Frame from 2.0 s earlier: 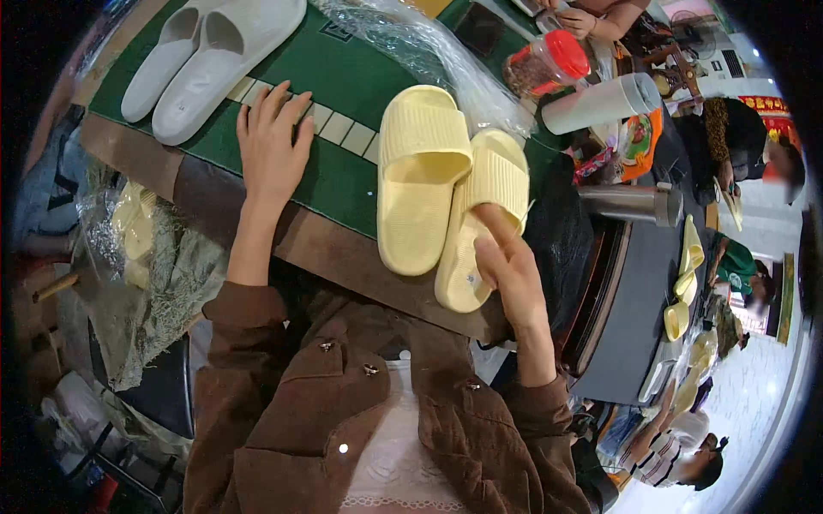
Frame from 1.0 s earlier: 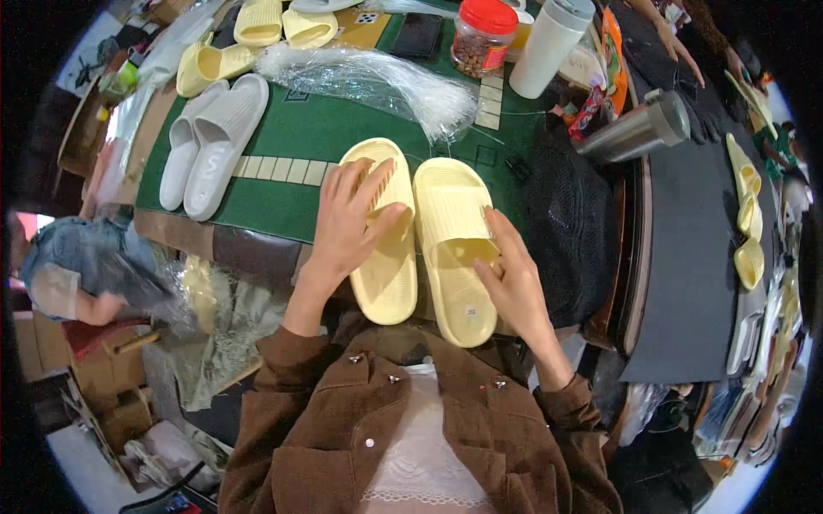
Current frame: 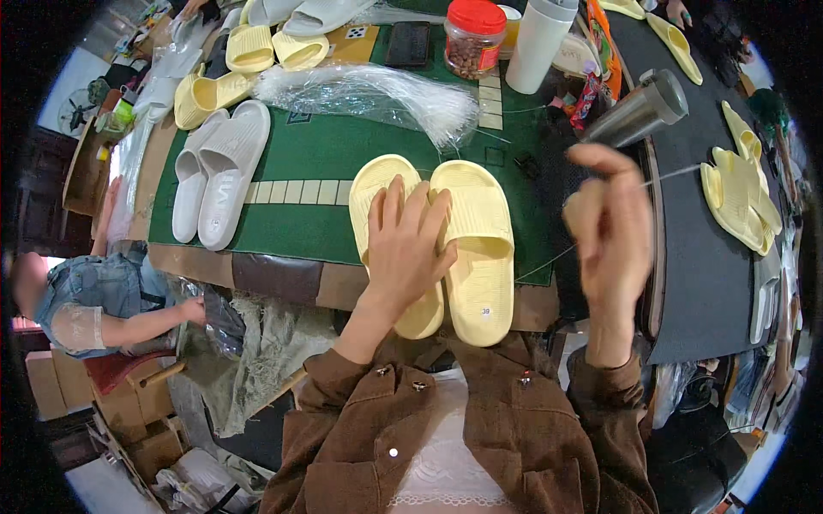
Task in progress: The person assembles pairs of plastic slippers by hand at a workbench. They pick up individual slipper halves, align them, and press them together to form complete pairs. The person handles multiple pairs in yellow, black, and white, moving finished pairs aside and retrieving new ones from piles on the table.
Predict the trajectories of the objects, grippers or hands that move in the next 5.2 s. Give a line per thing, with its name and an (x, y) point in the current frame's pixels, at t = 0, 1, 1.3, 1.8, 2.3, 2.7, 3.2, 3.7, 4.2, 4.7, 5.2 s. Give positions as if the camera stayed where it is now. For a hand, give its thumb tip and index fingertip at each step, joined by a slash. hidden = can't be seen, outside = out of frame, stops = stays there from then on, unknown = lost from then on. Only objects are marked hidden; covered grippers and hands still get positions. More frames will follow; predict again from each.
thin clear plastic tie: hidden hidden hidden (522, 133) (556, 180) (531, 294) (458, 341) (442, 300) hidden hidden hidden
left hand: (449, 244)/(445, 192) (459, 244)/(449, 193) (470, 252)/(465, 199) (436, 222)/(448, 202) (459, 238)/(470, 227) (414, 320)/(429, 303) (402, 343)/(410, 325) (403, 336)/(407, 306) (458, 279)/(416, 220) (453, 261)/(422, 224) (452, 258)/(428, 225)
right hand: (630, 173)/(574, 151) (494, 144)/(481, 143) (493, 140)/(477, 138) (507, 138)/(488, 130) (535, 183)/(506, 174) (616, 214)/(607, 180) (512, 296)/(504, 293) (491, 278)/(488, 259) (456, 253)/(459, 245) (457, 241)/(459, 241) (461, 259)/(458, 251)

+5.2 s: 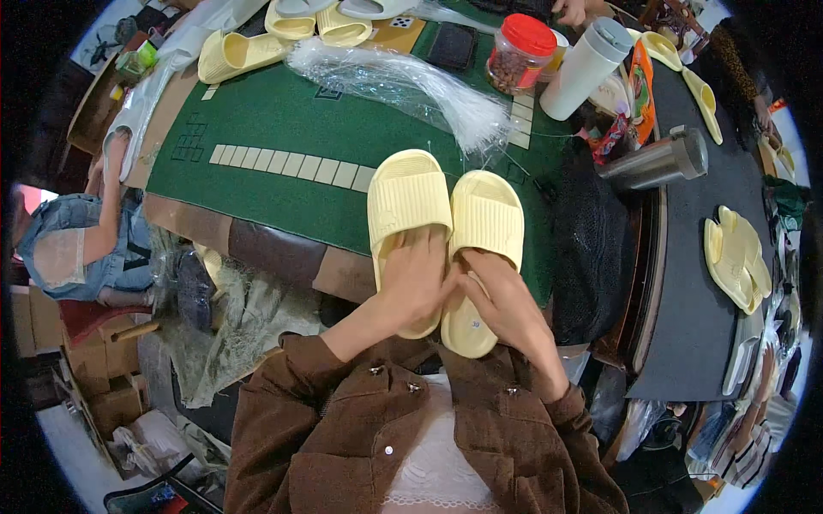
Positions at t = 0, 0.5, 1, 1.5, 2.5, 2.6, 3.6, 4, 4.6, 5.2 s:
yellow slipper, left foot: (410, 236) (409, 241) (409, 242) (408, 244) (410, 255) (410, 255) (410, 255) (410, 255) (410, 255) (401, 244)
thin clear plastic tie: hidden (456, 168) (434, 161) (450, 156) (472, 176) (472, 175) (471, 169) (484, 172) (471, 183) hidden
left hand: (456, 264)/(439, 227) (456, 275)/(438, 236) (457, 273)/(436, 240) (447, 286)/(436, 254) (463, 179)/(462, 174) (463, 178)/(461, 173) (459, 180)/(460, 158) (467, 185)/(469, 165) (464, 184)/(472, 172) (442, 297)/(453, 262)
right hand: (469, 267)/(465, 259) (474, 185)/(472, 170) (433, 161)/(440, 165) (455, 159)/(455, 154) (481, 178)/(474, 168) (481, 178)/(474, 167) (474, 181)/(474, 156) (524, 169)/(509, 162) (734, 409)/(740, 387) (741, 349)/(747, 338)

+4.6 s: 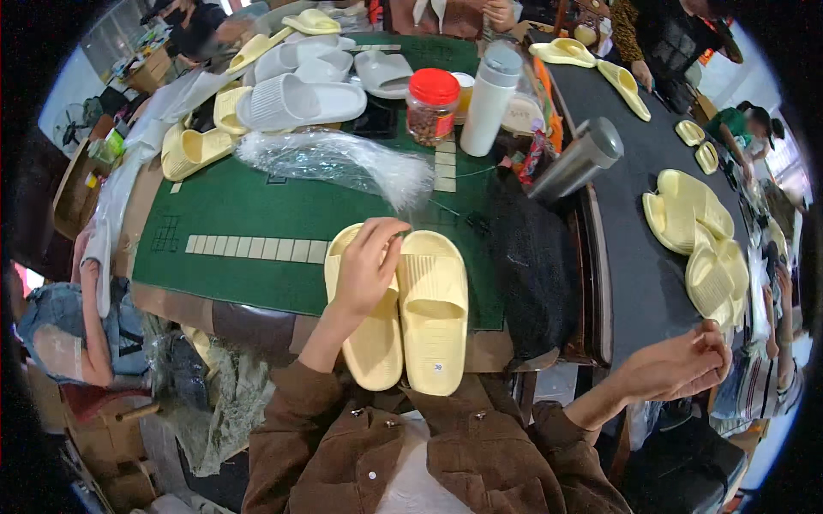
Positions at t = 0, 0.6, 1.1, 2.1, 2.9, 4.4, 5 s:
yellow slipper, left foot: (366, 308) (360, 302) (223, 261) (172, 258) stops
yellow slipper, right foot: (433, 310) (437, 304) (268, 244) (206, 238) stops
yellow slipper, left foot: (709, 285) (709, 285) (708, 286) (511, 327) (400, 328) (357, 306) (349, 308)
yellow slipper, right foot: (730, 276) (730, 276) (733, 283) (559, 288) (428, 288) (422, 282) (421, 291)
left hand: (399, 239)/(404, 227) (407, 342)/(408, 308) (246, 255)/(238, 236) (276, 259)/(278, 238) (350, 284)/(340, 246) (375, 254)/(373, 231) (376, 255)/(381, 237)
right hand: (719, 361)/(719, 338) (719, 303)/(722, 290) (721, 290)/(732, 286) (579, 333)/(572, 279) (508, 284)/(498, 260) (453, 279)/(459, 253) (451, 291)/(460, 270)

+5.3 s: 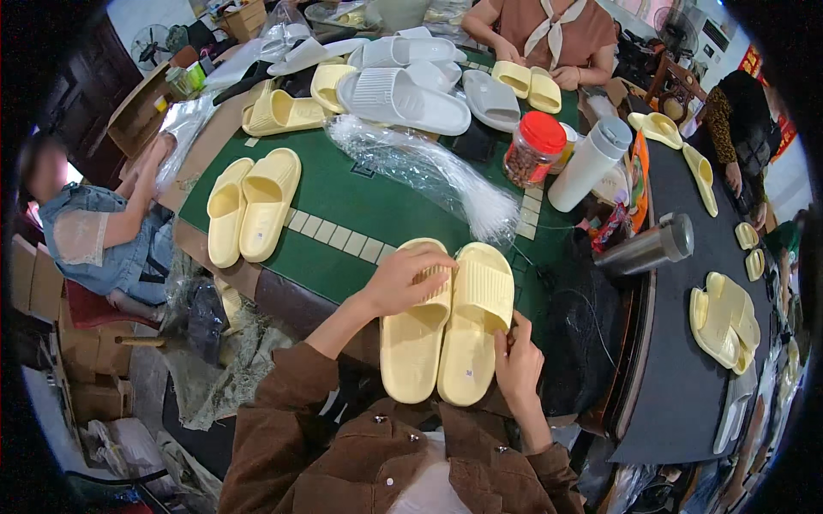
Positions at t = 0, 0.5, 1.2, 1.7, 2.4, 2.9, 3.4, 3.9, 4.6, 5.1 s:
yellow slipper, left foot: (415, 321) (411, 305) (411, 292) (405, 289) (405, 289) (405, 289) (405, 289) (405, 289) (405, 289) (384, 310)
yellow slipper, right foot: (477, 324) (477, 332) (478, 337) (480, 338) (471, 338) (442, 329) (442, 329) (442, 329) (442, 329) (447, 319)
white slipper, left foot: (404, 102) (404, 102) (404, 102) (412, 106) (420, 201) (493, 279) stops
white slipper, right foot: (492, 99) (492, 99) (492, 99) (492, 99) (492, 99) (492, 99) (474, 96) (469, 133) (544, 317) (559, 333)
left hand: (442, 277)/(452, 265) (446, 281)/(451, 269) (442, 282)/(451, 268) (395, 106)/(360, 75) (413, 161)/(407, 120) (487, 147)/(485, 132) (474, 109)/(457, 92) (349, 108)/(378, 93) (503, 237)/(521, 242) (413, 372)/(419, 334)
right hand: (500, 334)/(515, 313) (499, 342)/(516, 318) (500, 349)/(517, 324) (499, 349)/(516, 325) (495, 345)/(509, 319) (471, 356)/(483, 341) (471, 352)/(488, 341) (523, 332)/(516, 330) (619, 375)/(612, 332) (521, 414)/(572, 362)

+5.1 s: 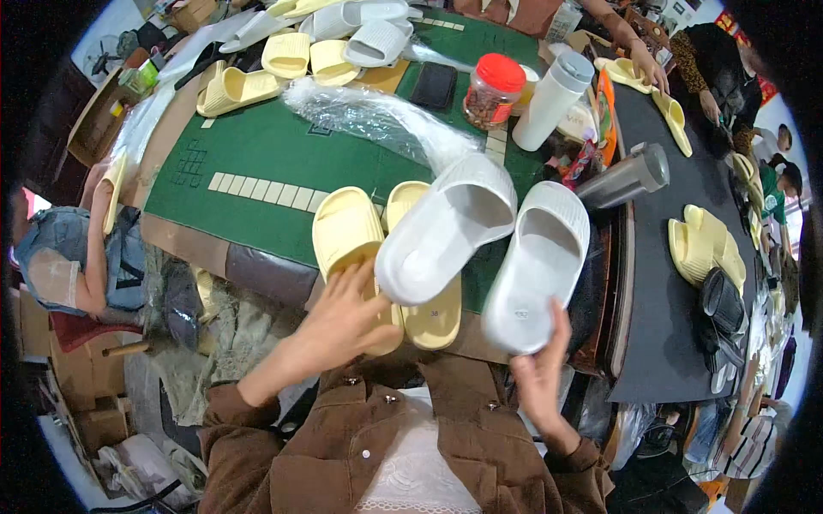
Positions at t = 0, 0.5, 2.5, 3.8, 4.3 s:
yellow slipper, left foot: (354, 263) (227, 202) (192, 194) stops
yellow slipper, right foot: (422, 270) (275, 184) (231, 174) stops
white slipper, left foot: (447, 229) (447, 229) (447, 229) (395, 260) (396, 259)
white slipper, right foot: (538, 266) (494, 277) (470, 271) (464, 271) (462, 268)
thin clear plastic tie: hidden hidden (508, 349) hidden (378, 165)
left hand: (392, 325)/(393, 285) (248, 189)/(246, 172) (458, 346)/(468, 335) (430, 314)/(408, 252) (444, 264)/(417, 253)
right hand: (510, 355)/(556, 297) (459, 362)/(468, 338) (580, 363)/(568, 363) (447, 266)/(454, 256) (444, 253)/(449, 257)

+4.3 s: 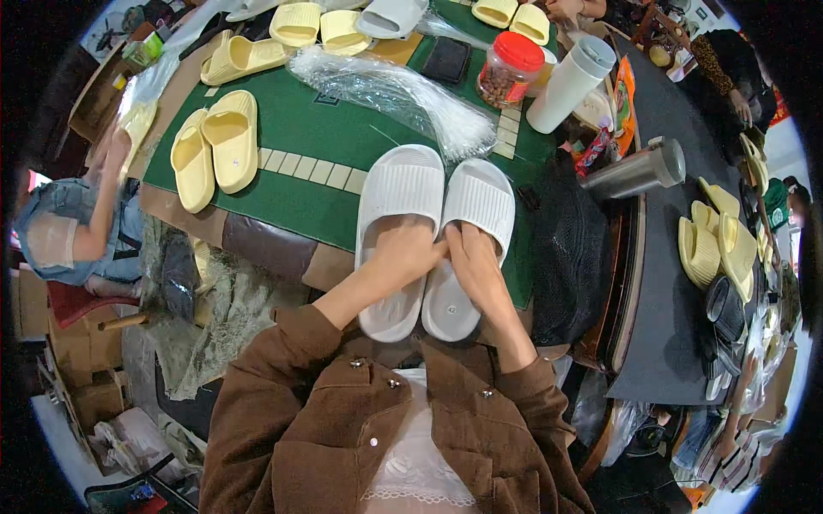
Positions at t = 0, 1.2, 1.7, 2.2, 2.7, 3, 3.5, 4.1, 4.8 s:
white slipper, left foot: (400, 234) (398, 252) (396, 253) (393, 262) stops
white slipper, right foot: (468, 247) (463, 270) stops
thin clear plastic tie: (386, 136) (407, 155) (445, 164) (472, 174) (459, 164) (461, 165) (463, 172) (456, 171) hidden
left hand: (449, 242)/(421, 228) (453, 255)/(425, 261) (440, 272)/(420, 263) (462, 170)/(469, 159) (452, 160)/(457, 162) (451, 169)/(453, 167) (454, 176)/(453, 174) (452, 178)/(449, 176) (448, 232)/(467, 217)
right hand: (450, 230)/(455, 234) (436, 168)/(438, 168) (443, 167)/(448, 169) (443, 191)/(447, 185) (470, 176)/(464, 164) (474, 171)/(468, 160) (475, 172)/(469, 167) (463, 177)/(460, 172) (579, 254)/(578, 232)

